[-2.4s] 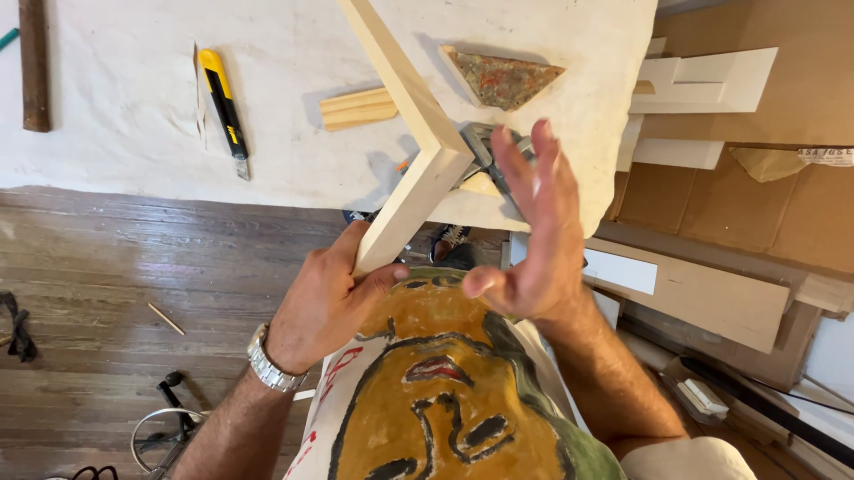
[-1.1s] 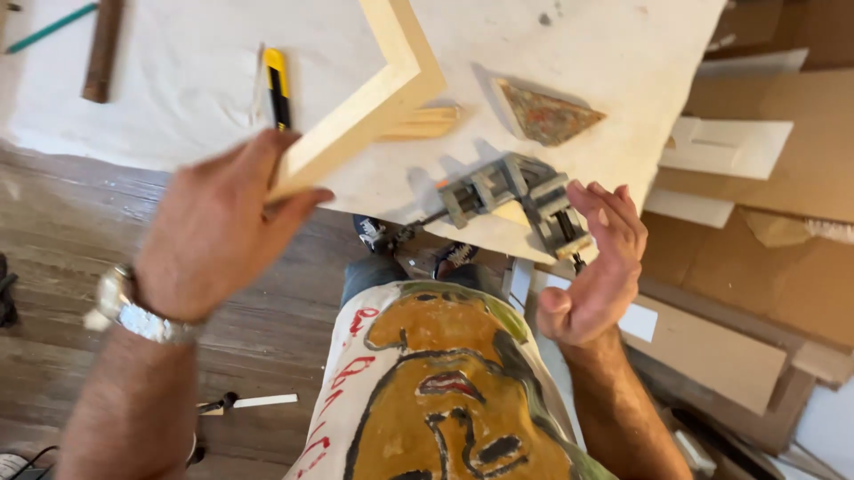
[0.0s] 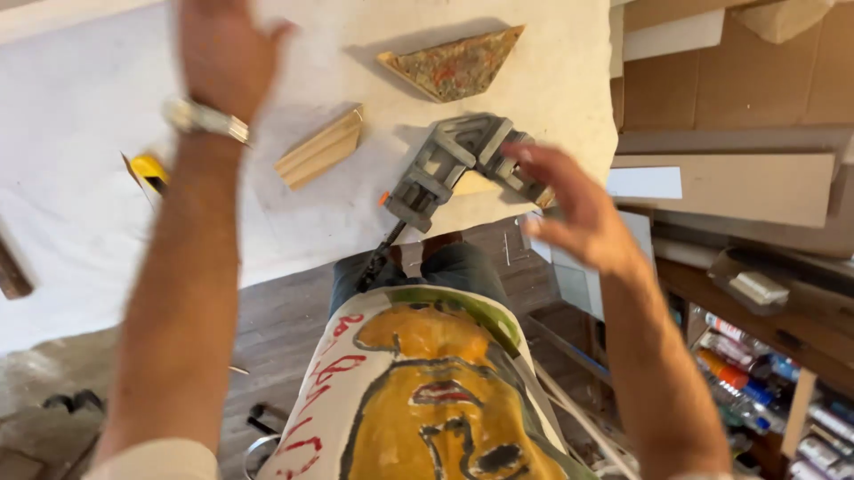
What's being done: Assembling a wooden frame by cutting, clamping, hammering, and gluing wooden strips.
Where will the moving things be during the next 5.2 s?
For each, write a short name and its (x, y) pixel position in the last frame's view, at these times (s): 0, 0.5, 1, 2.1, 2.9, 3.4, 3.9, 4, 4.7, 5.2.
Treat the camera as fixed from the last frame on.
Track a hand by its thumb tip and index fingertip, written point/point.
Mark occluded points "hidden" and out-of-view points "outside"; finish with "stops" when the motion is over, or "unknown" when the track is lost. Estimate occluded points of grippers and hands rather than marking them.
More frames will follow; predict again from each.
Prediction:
paint-stained trapezoid wooden block: (454, 67) (458, 72) (449, 78) (478, 88) (467, 84) (472, 71) (395, 24) (333, 46) (199, 83) (199, 83)
gray metal corner clamp: (460, 153) (460, 153) (460, 153) (460, 153) (460, 153) (460, 153) (460, 153) (460, 153) (465, 152) (473, 107)
left hand: (293, 29)/outside (449, 109)/(416, 55) (456, 112)/(416, 50) (421, 90)/(440, 60) (464, 121)/(438, 63) (451, 99)/(434, 63) (395, 73)/(377, 59) (348, 90)/(308, 64) (412, 249)/(387, 228) (259, 203)/(208, 206)
right hand: (526, 224)/(512, 153) (474, 96)/(453, 44) (464, 133)/(462, 57) (479, 89)/(480, 74) (489, 79)/(476, 54) outside (590, 31)/(580, 79) (582, 54)/(555, 75) (514, 200)/(553, 141) (537, 121)/(555, 52)

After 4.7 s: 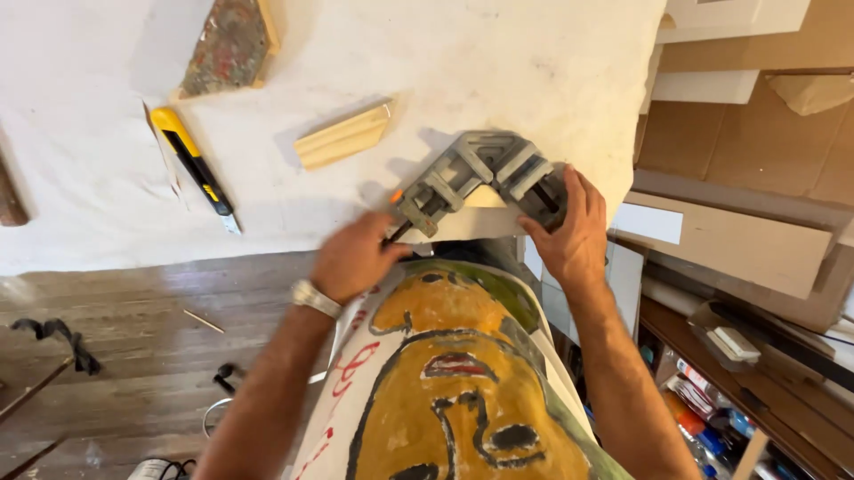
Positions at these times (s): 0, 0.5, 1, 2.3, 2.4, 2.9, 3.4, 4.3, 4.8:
gray metal corner clamp: (480, 163) (497, 121) (509, 118) stops
yellow and black utility knife: (194, 164) (194, 164) (249, 170) (499, 276) (519, 285) (600, 277) (601, 281) (570, 275) (583, 272)
left hand: (411, 247)/(391, 223) (269, 173)/(218, 168) (250, 193)/(242, 187) (422, 262)/(413, 281) (434, 270)/(428, 290) (462, 232)/(448, 249) (522, 236)/(514, 237) (510, 248)/(511, 223) (515, 254)/(515, 201)
right hand: (520, 219)/(569, 170) (557, 147)/(588, 85) (389, 235)/(394, 244) (468, 241)/(465, 221) (461, 250)/(455, 243) (570, 249)/(552, 226) (550, 251)/(538, 219) (521, 251)/(506, 233) (561, 248)/(540, 230)

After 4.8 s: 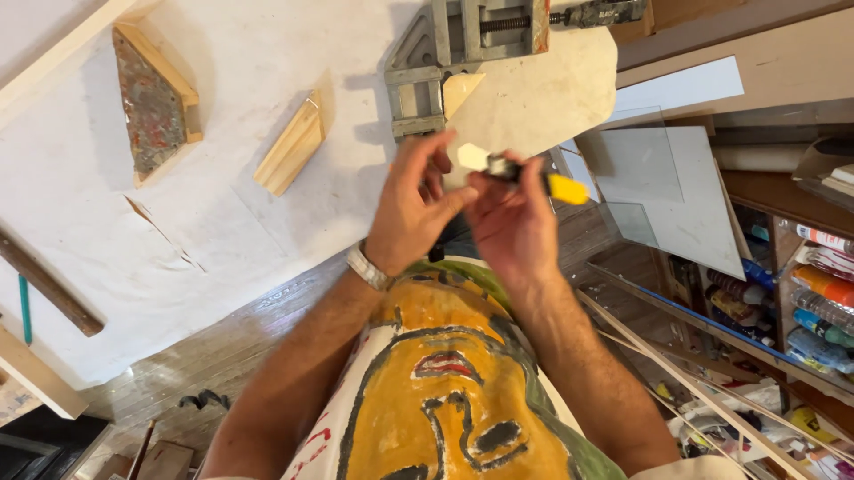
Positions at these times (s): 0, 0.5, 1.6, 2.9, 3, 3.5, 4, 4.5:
gray metal corner clamp: (435, 51) (445, 71) (456, 93) stops
yellow and black utility knife: (531, 179) (568, 175) (517, 184) (509, 210) (519, 201) (531, 182) (515, 200) (517, 185)
left hand: (475, 190)/(451, 134) (444, 199)/(442, 136) (453, 218)/(448, 155) stops
right hand: (538, 161)/(505, 152) (514, 147)/(540, 144) (485, 155)/(504, 149) (475, 184)/(486, 175) (482, 176)/(494, 169) (495, 155)/(513, 147) (477, 178)/(491, 166) (473, 170)/(494, 158)

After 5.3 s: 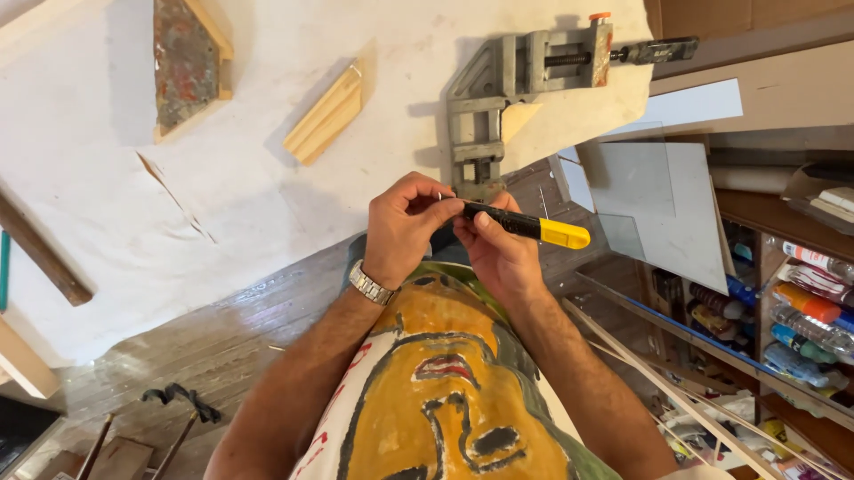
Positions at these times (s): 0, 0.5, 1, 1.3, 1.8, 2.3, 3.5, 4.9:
yellow and black utility knife: (523, 225) (480, 261) (441, 259) (387, 212) (358, 185) (342, 184) (325, 242) (184, 225)
short mitered pine offcut: (324, 115) (324, 115) (343, 158) (341, 187) (331, 189) (324, 193) (328, 189) (357, 253)
left hand: (465, 200)/(451, 196) (223, 135)/(252, 188) (327, 195)/(304, 155) (325, 222)/(302, 189) (314, 226)/(290, 197) (308, 230)/(282, 202) (328, 225)/(293, 186) (360, 256)/(338, 235)
right hand: (481, 216)/(489, 217) (438, 243)/(456, 239) (425, 214)/(446, 205) (379, 183)/(401, 177) (387, 143)/(407, 141) (369, 153)/(391, 142) (391, 177)/(391, 158) (298, 174)/(293, 213)

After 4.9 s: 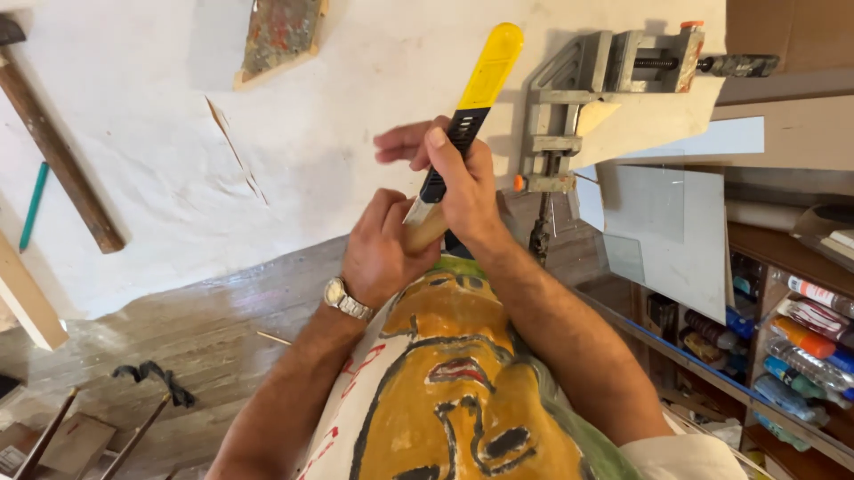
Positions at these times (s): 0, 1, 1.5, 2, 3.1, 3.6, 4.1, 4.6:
yellow and black utility knife: (467, 117) (552, 115) (250, 225) stops
short mitered pine offcut: (424, 229) (392, 191) (386, 183) (400, 204) (425, 214) (284, 189) (172, 226) (172, 226)
left hand: (433, 231)/(416, 205) (392, 214)/(364, 194) (394, 226)/(360, 199) (403, 241)/(375, 208) (429, 251)/(403, 220) (299, 226)/(269, 217) (199, 229)/(148, 232) (264, 173)/(280, 198)
right hand: (431, 126)/(410, 168) (506, 170)/(519, 191) (407, 133)/(390, 143) (464, 105)/(415, 149) (456, 175)/(479, 171) (514, 137)/(509, 171) (508, 200)/(491, 193) (496, 210)/(498, 243)

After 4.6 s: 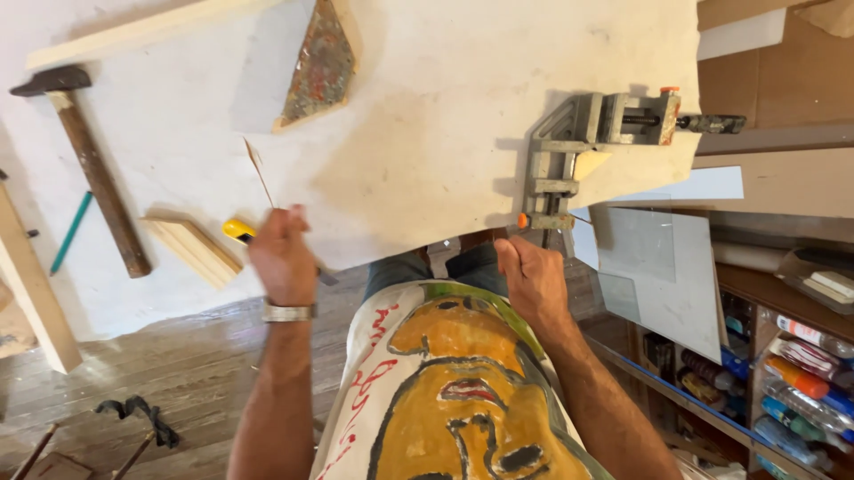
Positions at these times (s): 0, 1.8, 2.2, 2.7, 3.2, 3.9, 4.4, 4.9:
L-shaped pale wooden frame piece: (153, 29) hidden outside outside outside (138, 390) (220, 368) (162, 404)
white glue bottle with red nozzle: hidden hidden outside outside (22, 414) outside (820, 184) hidden
right hand: (500, 242)/(502, 272) (546, 250)/(542, 255) (392, 334)/(377, 311) (82, 334)/(52, 328) unknown

